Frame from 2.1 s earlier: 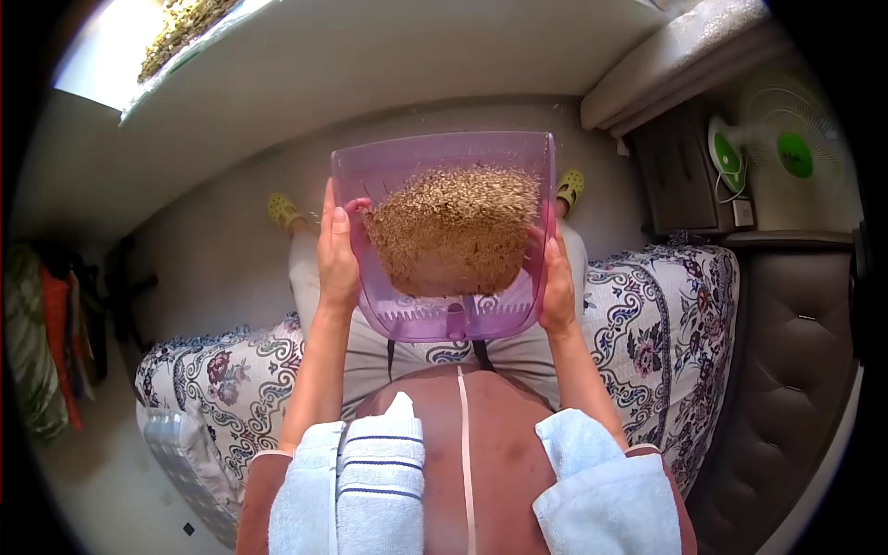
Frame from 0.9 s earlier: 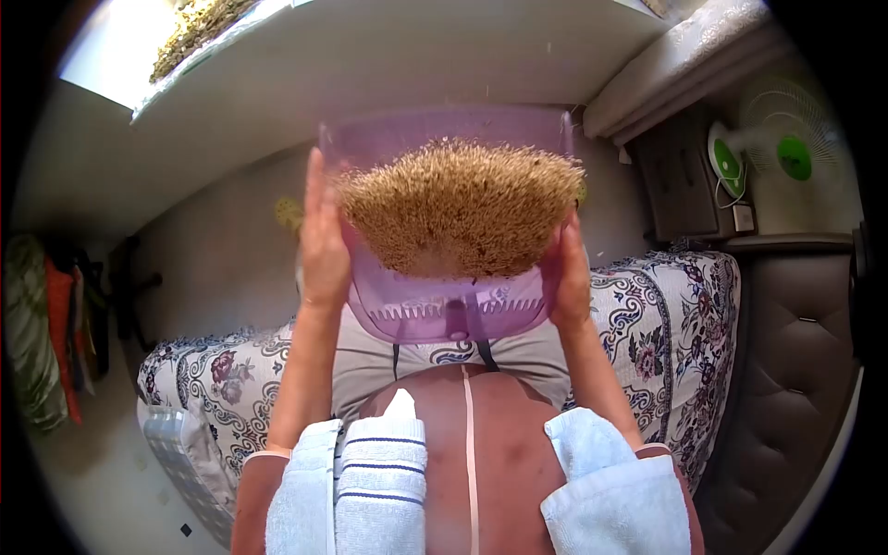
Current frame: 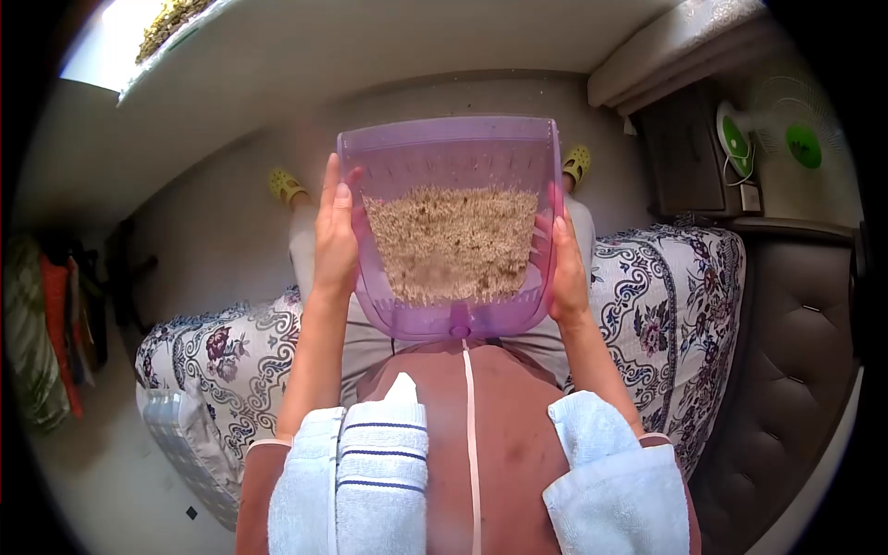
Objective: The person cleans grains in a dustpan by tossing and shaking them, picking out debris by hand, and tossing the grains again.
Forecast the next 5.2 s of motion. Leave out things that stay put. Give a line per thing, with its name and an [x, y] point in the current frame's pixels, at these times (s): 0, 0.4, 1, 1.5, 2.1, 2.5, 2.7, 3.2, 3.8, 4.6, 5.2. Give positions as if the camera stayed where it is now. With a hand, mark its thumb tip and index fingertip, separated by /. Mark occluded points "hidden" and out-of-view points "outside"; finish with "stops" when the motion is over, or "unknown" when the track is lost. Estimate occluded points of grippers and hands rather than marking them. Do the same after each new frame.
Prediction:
translucent purple dustpan with grains: [452, 230] [452, 173] [461, 179] [456, 220] [452, 228] [454, 185] [457, 223] [457, 191] [458, 154] [451, 193] [445, 212]
left hand: [339, 185]/[336, 158] [292, 146]/[279, 104] [275, 141]/[278, 102] [338, 165]/[333, 137] [345, 177]/[340, 153] [311, 146]/[304, 107] [342, 179]/[337, 151] [329, 159]/[318, 119] [292, 124]/[280, 73] [328, 168]/[320, 131] [348, 162]/[342, 142]
right hand: [558, 222]/[544, 196] [606, 192]/[591, 149] [632, 188]/[604, 134] [578, 199]/[559, 172] [560, 206]/[542, 183] [593, 186]/[582, 149] [571, 212]/[557, 183] [580, 205]/[570, 170] [640, 181]/[615, 125] [570, 202]/[555, 171] [539, 193]/[541, 164]

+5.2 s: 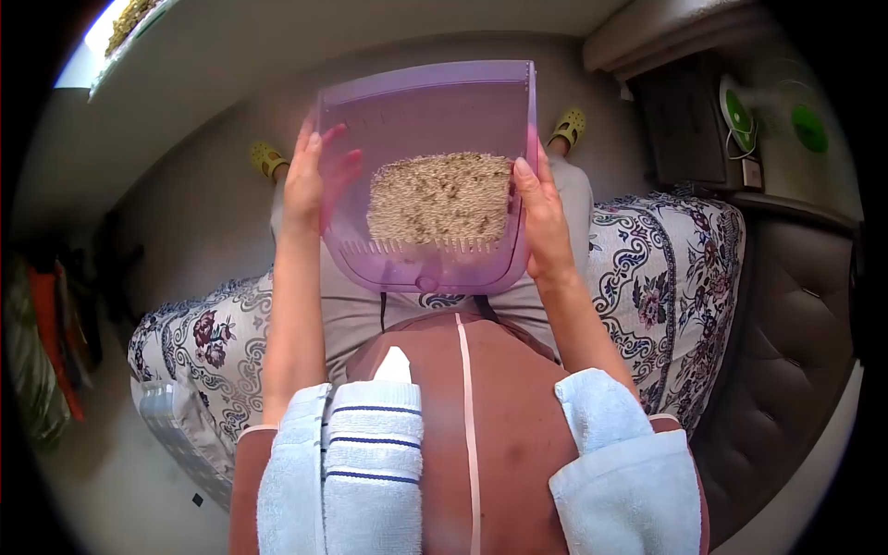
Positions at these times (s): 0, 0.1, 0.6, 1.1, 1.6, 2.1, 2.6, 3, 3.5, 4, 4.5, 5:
translucent purple dustpan with grains: [430, 180] [455, 172] [461, 164] [454, 180] [442, 183] [421, 184] [412, 206] [413, 222] [418, 224] [418, 230] stops
left hand: [321, 131]/[316, 110] [352, 121]/[339, 97] [369, 124]/[350, 96] [363, 138]/[345, 117] [344, 150]/[330, 134] [319, 160]/[308, 146] [285, 171]/[256, 146] [458, 205]/[478, 184] [465, 251]/[495, 220] [430, 210]/[450, 200] [456, 253]/[477, 233] [472, 217]/[480, 201]
right hand: [536, 158]/[536, 128] [563, 144]/[553, 125] [571, 142]/[556, 120] [558, 151]/[535, 142] [548, 146]/[537, 127] [518, 147]/[513, 126] [498, 177]/[491, 134] [496, 181]/[484, 127] [502, 189]/[487, 133] [497, 197]/[485, 134] [492, 200]/[477, 143] [493, 203]/[476, 143]

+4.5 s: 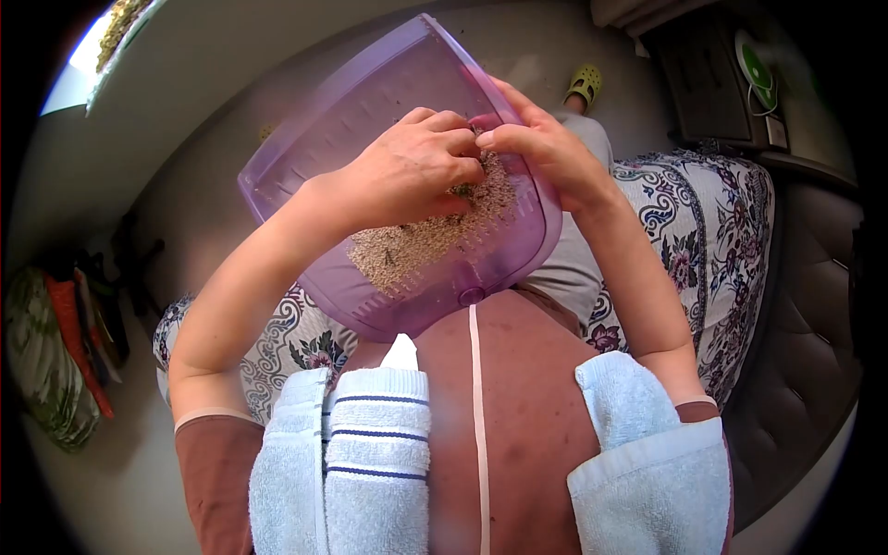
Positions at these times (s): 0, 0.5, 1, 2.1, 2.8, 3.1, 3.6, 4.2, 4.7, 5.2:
translucent purple dustpan with grains: [407, 182] [406, 182] [415, 181] [412, 182] [409, 182] [412, 183] [412, 185] [415, 185] [415, 183] [427, 177]
left hand: [457, 202]/[478, 179] [471, 162]/[477, 144] [432, 138]/[441, 127] [381, 152]/[391, 137] [391, 145]/[400, 133] [428, 136]/[432, 124] [429, 217]/[437, 203] [348, 156]/[361, 134] [341, 148]/[362, 122] [347, 141]/[355, 125]
right hand: [487, 139]/[468, 83] [488, 141]/[467, 83] [494, 142]/[480, 80] [489, 145]/[472, 82] [484, 147]/[468, 86] [488, 149]/[474, 87] [490, 148]/[477, 84] [499, 152]/[487, 91] [502, 151]/[490, 95] [517, 148]/[507, 92]

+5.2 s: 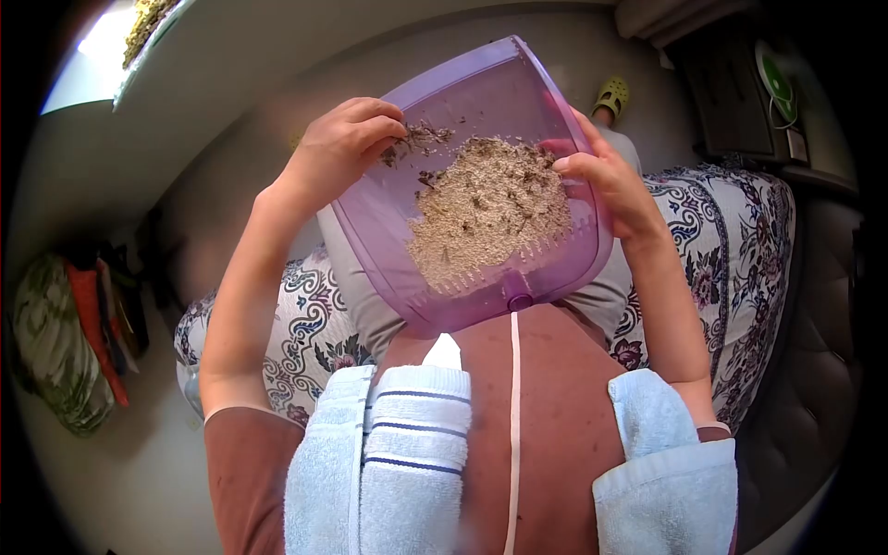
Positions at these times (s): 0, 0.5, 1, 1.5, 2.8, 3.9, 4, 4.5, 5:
translucent purple dustpan with grains: [469, 187] [473, 186] [477, 184] [487, 181] stops
left hand: [390, 148]/[398, 132] [397, 162]/[407, 149] [388, 143]/[415, 125] [420, 128]/[441, 106] [401, 139]/[414, 130] [474, 135]/[481, 125] [464, 127]/[470, 119] [445, 197]/[454, 186] [461, 180]/[469, 167]
right hand: [557, 163]/[546, 107] [559, 164]/[548, 108] [572, 163]/[560, 108] [583, 163]/[572, 111] stops

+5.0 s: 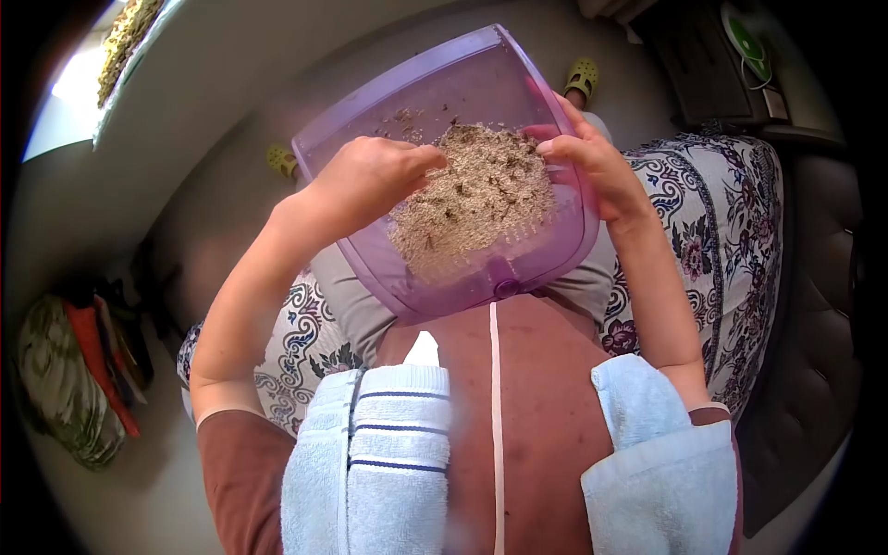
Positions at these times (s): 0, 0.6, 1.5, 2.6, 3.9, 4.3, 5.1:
left hand: [423, 176]/[429, 162] [511, 167]/[516, 152] [501, 193]/[508, 184] [454, 191]/[458, 182] [414, 235]/[419, 234] [419, 223]/[418, 220] [333, 197]/[356, 162]

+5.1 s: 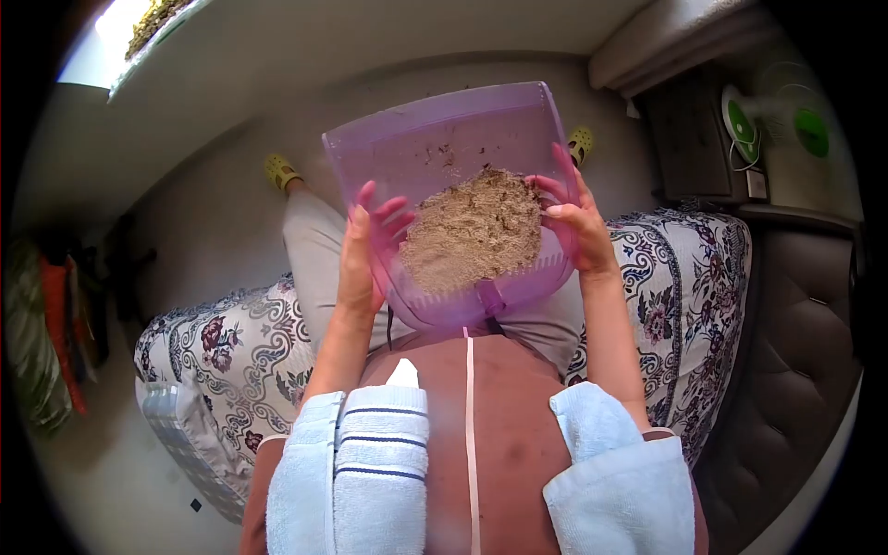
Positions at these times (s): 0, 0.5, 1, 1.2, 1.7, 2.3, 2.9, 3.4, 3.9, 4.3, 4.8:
translucent purple dustpan with grains: [455, 208] [438, 196] [427, 206] [462, 198] [464, 191] [452, 197] [458, 202] [441, 214] stops
left hand: [352, 209]/[375, 183] [334, 173]/[366, 172] [327, 173]/[353, 177] [376, 165]/[390, 171] [381, 161]/[395, 161] [364, 175]/[379, 183] [350, 192]/[376, 197] [479, 206]/[503, 185] [455, 192]/[470, 186] [448, 208]/[459, 201] [501, 221]/[515, 210]
right hand: [554, 212]/[549, 154] [507, 189]/[518, 143] [498, 193]/[508, 155] [542, 182]/[536, 150] [550, 170]/[542, 139] [540, 175]/[536, 144] [539, 175]/[531, 140] [520, 178]/[501, 137] [529, 178]/[512, 131] [528, 179]/[512, 130] [527, 184]/[510, 139]

